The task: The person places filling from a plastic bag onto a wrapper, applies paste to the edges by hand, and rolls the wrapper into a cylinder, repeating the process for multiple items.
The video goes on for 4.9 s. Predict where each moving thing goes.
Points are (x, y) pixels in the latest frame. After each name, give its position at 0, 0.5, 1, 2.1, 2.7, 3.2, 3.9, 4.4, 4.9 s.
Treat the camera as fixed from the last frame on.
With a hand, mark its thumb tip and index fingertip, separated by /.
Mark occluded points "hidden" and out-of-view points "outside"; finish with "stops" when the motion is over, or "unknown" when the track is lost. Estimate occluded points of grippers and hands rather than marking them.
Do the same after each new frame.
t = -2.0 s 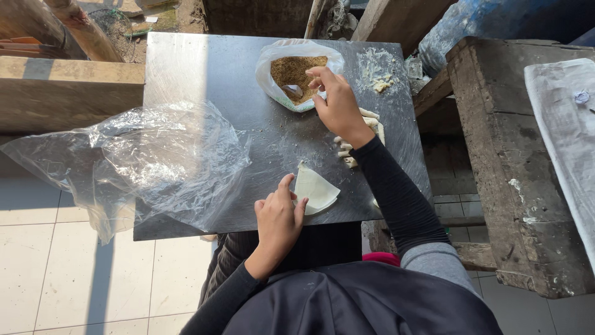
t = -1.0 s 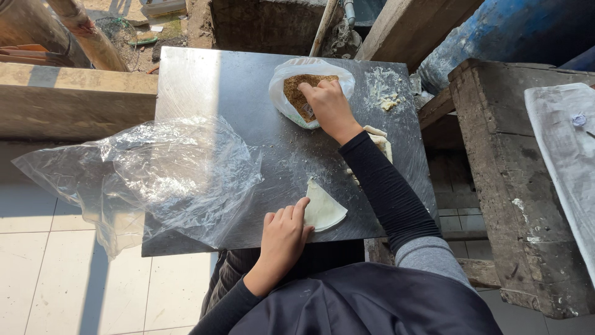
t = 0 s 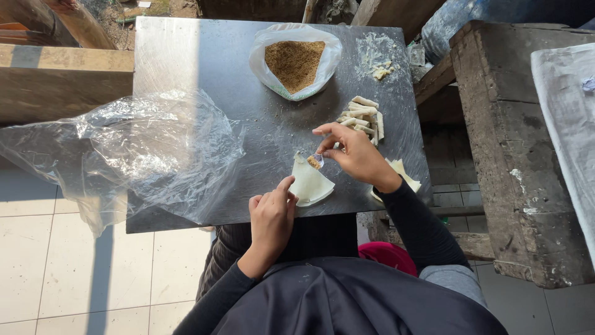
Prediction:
small clear plastic spoon: (316, 161) (320, 160) (325, 159) (295, 83) stops
triangular pastry wrapper: (310, 182) (310, 182) (310, 182) (307, 181) (306, 172) (308, 172) (301, 165) stops
left hand: (293, 198)/(292, 177) (297, 198)/(281, 170) (303, 192)/(285, 166) (307, 197)/(311, 170) (304, 181)/(300, 156) (308, 184)/(304, 164) (301, 174)/(290, 153) stops
right hand: (325, 152)/(315, 131) (310, 189)/(295, 178) (337, 156)/(329, 139) (322, 185)/(326, 163) (311, 180)/(310, 153) (315, 180)/(310, 158) (308, 173)/(307, 147) (308, 173)/(308, 150) (307, 176)/(305, 155)

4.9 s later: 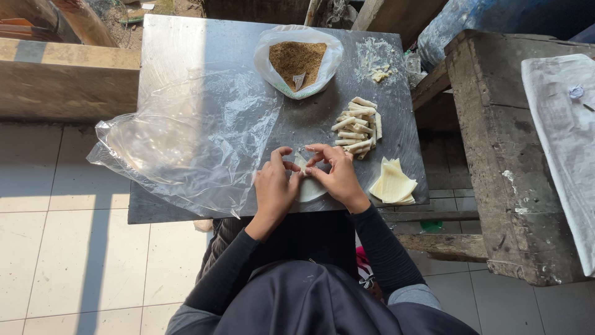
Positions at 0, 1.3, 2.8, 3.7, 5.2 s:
triangular pastry wrapper: (302, 164) (348, 135) hidden hidden (327, 180)
left hand: (300, 173)/(290, 154) (293, 182)/(279, 156) (295, 195)/(283, 171) stops
right hand: (307, 172)/(306, 151) (344, 138)/(347, 122) (322, 162)/(298, 150) (312, 160)/(298, 153) (295, 63)/(292, 58)

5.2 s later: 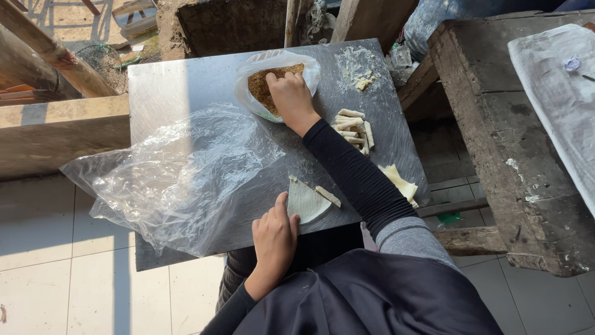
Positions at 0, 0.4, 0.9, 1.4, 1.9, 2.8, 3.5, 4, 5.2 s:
small clear plastic spoon: hidden (276, 99) (300, 137) (302, 135) (304, 132) (274, 104) stops
left hand: (296, 216)/(282, 192) (293, 215)/(278, 192) (294, 216)/(278, 193) (295, 221)/(273, 196) (294, 221)/(277, 197) (296, 216)/(281, 194) (307, 216)/(294, 192) (304, 222)/(303, 197) (304, 208)/(300, 189)
right hand: (277, 86)/(273, 81) (287, 87)/(276, 73) (313, 128)/(303, 109) (308, 210)/(290, 200) (317, 127)/(310, 111) (349, 156)/(345, 137) (314, 214)/(312, 195) (317, 219)/(312, 185) (312, 203)/(304, 181)

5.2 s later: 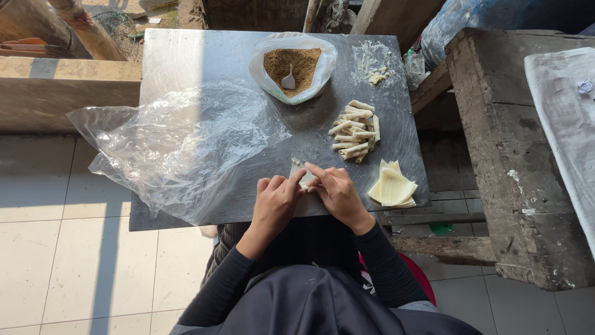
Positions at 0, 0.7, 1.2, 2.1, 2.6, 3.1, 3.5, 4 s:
triangular pastry wrapper: (303, 177) (299, 172) (299, 169) (298, 171) (295, 167) (300, 164) hidden hidden
left hand: (302, 191)/(302, 171) (300, 180)/(290, 163) (298, 176)/(291, 161) (293, 177)/(292, 162) (287, 160)/(279, 137) (297, 173)/(291, 146) (324, 131)/(310, 104) (344, 125)/(335, 95)
right hand: (311, 187)/(307, 162) (307, 177)/(306, 157) (306, 174)/(304, 156) (302, 171)/(302, 150) (297, 159)/(309, 136) (335, 154)/(343, 139) (428, 206)/(440, 196) (466, 297)/(482, 295)

